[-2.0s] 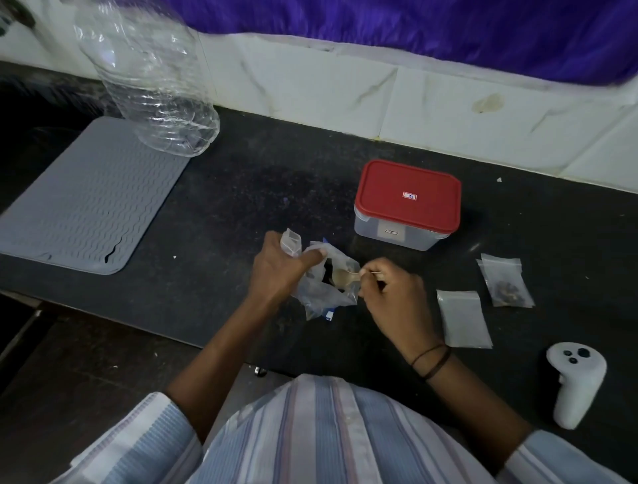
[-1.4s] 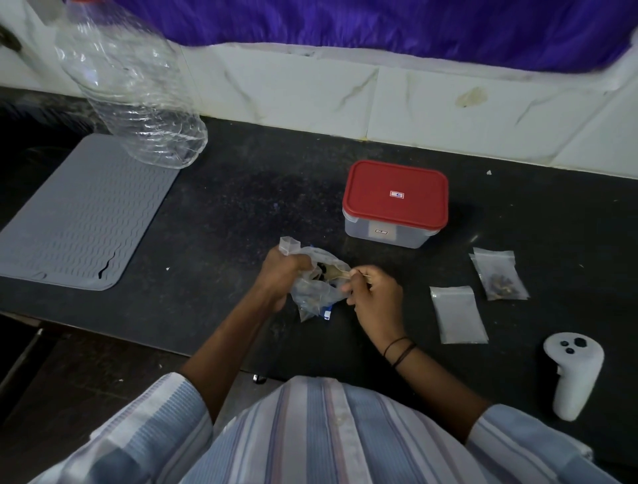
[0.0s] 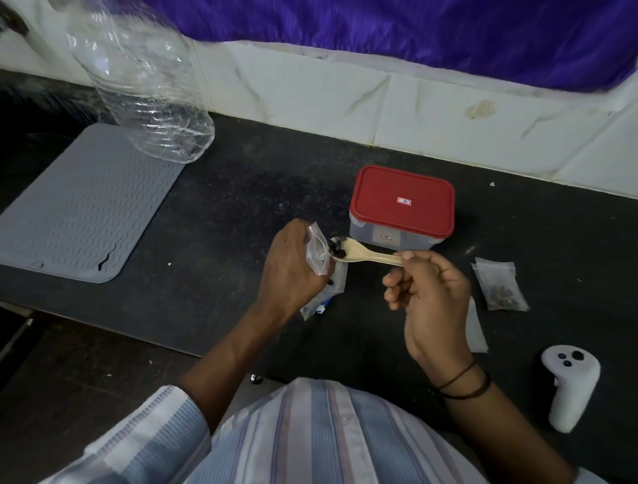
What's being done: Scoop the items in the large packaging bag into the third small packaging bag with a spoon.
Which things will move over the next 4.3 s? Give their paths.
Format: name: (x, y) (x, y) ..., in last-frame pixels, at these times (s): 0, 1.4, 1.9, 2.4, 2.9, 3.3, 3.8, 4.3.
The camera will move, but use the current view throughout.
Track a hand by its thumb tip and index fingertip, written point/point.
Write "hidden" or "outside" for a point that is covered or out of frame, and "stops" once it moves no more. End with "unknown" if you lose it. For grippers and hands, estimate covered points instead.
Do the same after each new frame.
small wooden spoon: (368, 255) (342, 264) (346, 265) (343, 264) (347, 264) (350, 266) (363, 268) (361, 244)
small clear zip bag: (317, 250) (291, 241) (294, 234) (286, 233) (288, 232) (285, 233) (284, 235) (321, 239)
large crumpled plastic bag with blue print: (327, 292) (317, 279) (320, 275) (319, 272) (320, 270) (319, 272) (323, 271) (295, 267)
left hand: (326, 251)/(310, 249) (309, 263)/(304, 249) (311, 258)/(312, 249) (307, 247)/(305, 243) (308, 237)/(305, 237) (303, 239)/(301, 237) (310, 236)/(295, 240) (331, 239)/(320, 241)
right hand: (405, 254)/(394, 258) (348, 265)/(348, 269) (352, 263)/(345, 273) (348, 269)/(346, 276) (359, 264)/(348, 264) (366, 269)/(355, 268) (386, 274)/(374, 272) (394, 243)/(380, 244)

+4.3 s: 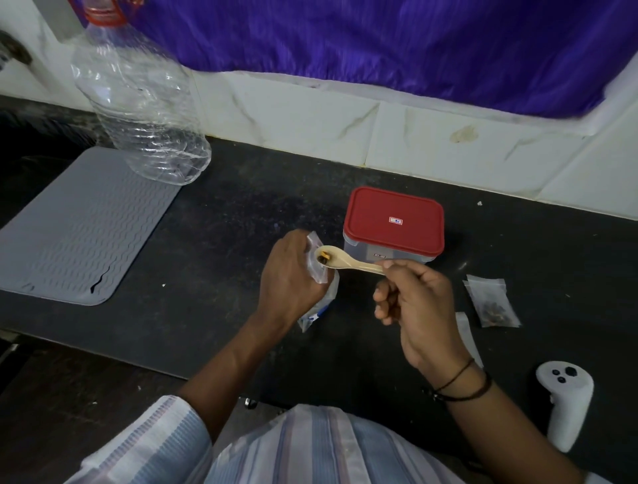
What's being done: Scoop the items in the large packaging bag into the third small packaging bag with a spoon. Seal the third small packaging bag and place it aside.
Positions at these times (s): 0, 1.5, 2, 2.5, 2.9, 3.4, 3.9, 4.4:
small wooden spoon: (355, 263) (331, 283) (328, 282) stops
small clear zip bag: (316, 258) (292, 245) (349, 240) (401, 259) (422, 271) (417, 282) stops
left hand: (326, 259)/(315, 261) (316, 248)/(295, 238) (360, 247)/(348, 239) (413, 261)/(389, 248) (414, 257)/(404, 261) (411, 259)/(414, 259) (407, 256)/(405, 264) (407, 260)/(406, 268)
right hand: (386, 262)/(373, 264) (333, 285)/(334, 277) (347, 264)/(348, 254) (422, 250)/(430, 237) (447, 264)/(447, 248) (433, 267)/(423, 264) (425, 272)/(422, 267) (431, 274)/(424, 275)

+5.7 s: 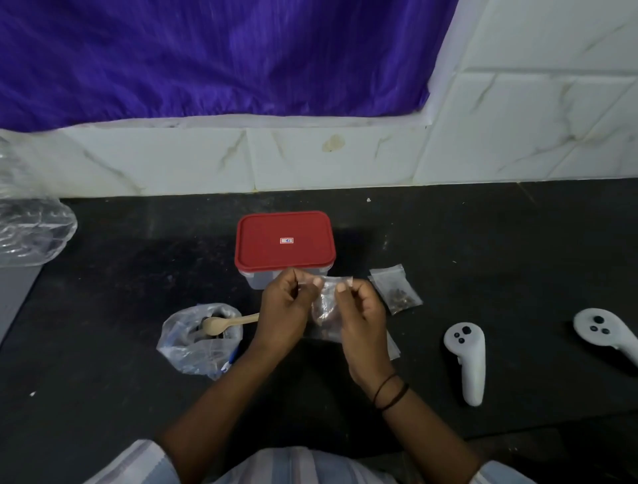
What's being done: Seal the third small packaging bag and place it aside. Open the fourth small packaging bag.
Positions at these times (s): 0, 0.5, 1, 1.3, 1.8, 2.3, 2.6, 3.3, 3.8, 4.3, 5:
small clear zip bag: (326, 307) (399, 277) (390, 283) (395, 281) stops
small clear zip bag: (390, 345) (390, 345) (390, 345) (371, 334) (367, 340) (360, 312) (334, 290) (245, 262) (190, 267) (187, 283) (159, 279)
left hand: (317, 279)/(318, 288) (334, 292)/(338, 281) (355, 316)/(356, 302) (356, 329)/(356, 307) (350, 332)/(347, 305) (347, 289)/(350, 276) (322, 269)/(328, 273) (258, 274)/(265, 270) (226, 286)/(227, 288) (193, 287)/(193, 293) (184, 280)/(181, 288)
right hand: (341, 286)/(334, 286) (419, 253)/(414, 256) (402, 255)/(407, 253) (369, 315)/(377, 310) (382, 321)/(380, 324) (373, 290)/(369, 288) (349, 271)/(352, 273) (265, 265)/(263, 273) (232, 277)/(225, 281) (235, 285)/(230, 294) (191, 283)/(197, 304)

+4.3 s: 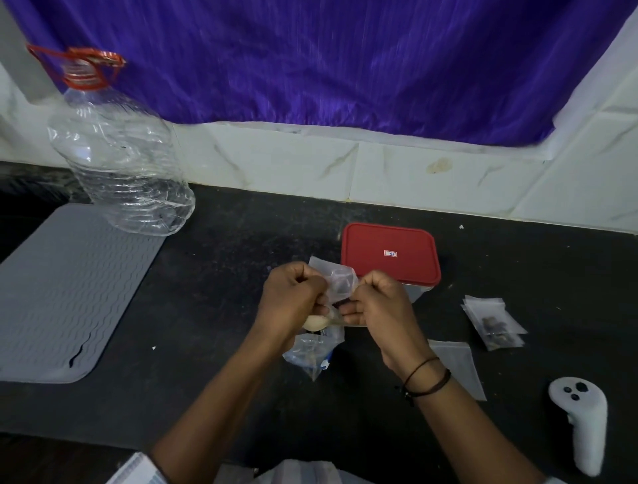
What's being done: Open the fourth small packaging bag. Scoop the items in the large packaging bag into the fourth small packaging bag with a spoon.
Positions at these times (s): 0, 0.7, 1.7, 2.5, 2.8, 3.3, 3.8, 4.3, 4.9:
small clear zip bag: (334, 279) (322, 271) (307, 291) (295, 298) (280, 293) (253, 305) (269, 311) (273, 302) (280, 297)
left hand: (319, 283)/(322, 289) (317, 275)/(315, 283) (323, 314)/(310, 260) (321, 303)/(313, 275) (309, 296)/(296, 272) (275, 299)/(260, 298) (292, 316)/(269, 305) (295, 320)/(290, 306) (300, 308)/(289, 297)
right hand: (357, 289)/(354, 297) (328, 280)/(331, 301) (310, 282)/(336, 304) (292, 293)/(309, 314) (277, 285)/(278, 308) (369, 328)/(390, 315) (340, 312)/(351, 318) (338, 326)/(342, 333) (337, 329)/(340, 335)

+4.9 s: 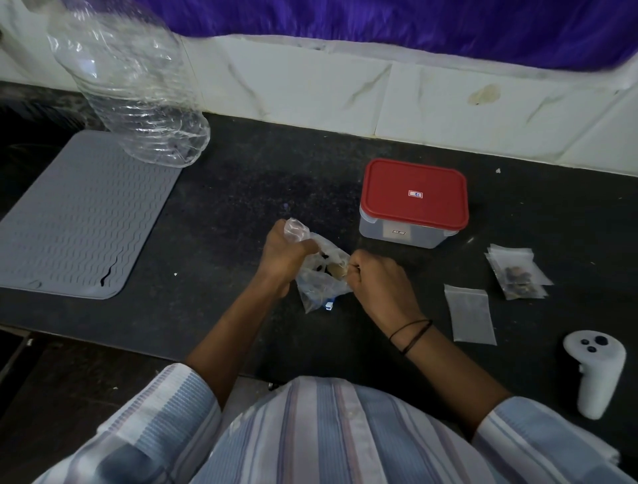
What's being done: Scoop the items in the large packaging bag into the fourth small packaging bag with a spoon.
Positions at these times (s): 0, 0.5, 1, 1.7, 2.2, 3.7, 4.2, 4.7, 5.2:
small wooden spoon: (347, 269) (358, 268) (402, 264) (454, 230) (354, 235) (362, 267) (372, 267) (399, 253) (385, 259)
small clear zip bag: (296, 232) (286, 245) (295, 239) (325, 235) (316, 230) (288, 246) stops
large crumpled plastic bag with blue print: (323, 273) (324, 276) (330, 273) (316, 285) (316, 285) (326, 275) (329, 273) stops
left hand: (316, 244)/(305, 233) (309, 262)/(304, 250) (321, 245)/(296, 235) (342, 237)/(328, 228) (336, 235)/(320, 221) (315, 267)/(310, 249) (316, 268)/(308, 251) (312, 252)/(295, 242) (323, 260)/(298, 249)
right hand: (352, 267)/(355, 273) (353, 272)/(348, 275) (385, 266)/(377, 271) (389, 230)/(382, 239) (347, 250)/(337, 243) (365, 262)/(355, 263) (369, 264)/(361, 268) (389, 258)/(381, 258) (373, 253)/(367, 259)

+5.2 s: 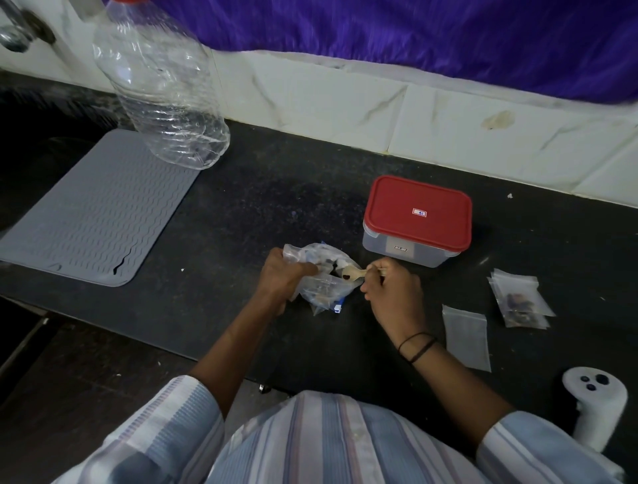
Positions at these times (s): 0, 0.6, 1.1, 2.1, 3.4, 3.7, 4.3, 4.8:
small wooden spoon: (362, 272) (354, 278) (352, 281) (374, 276) (341, 243) (356, 264) (351, 274) (351, 285)
small clear zip bag: (292, 255) (305, 250) (306, 253) (304, 252) (297, 244) (280, 248) (293, 259) (304, 256)
left hand: (322, 269)/(300, 256) (325, 277)/(318, 255) (326, 271)/(312, 255) (330, 266)/(307, 248) (317, 246)/(297, 237) (301, 248)/(278, 246) (309, 269)/(295, 258) (331, 268)/(299, 252)
right hand: (371, 267)/(365, 272) (371, 277)/(362, 279) (364, 279)/(355, 282) (394, 280)/(385, 279) (356, 248)/(347, 242) (362, 260)/(358, 264) (356, 271)/(359, 278) (365, 282)/(355, 286)

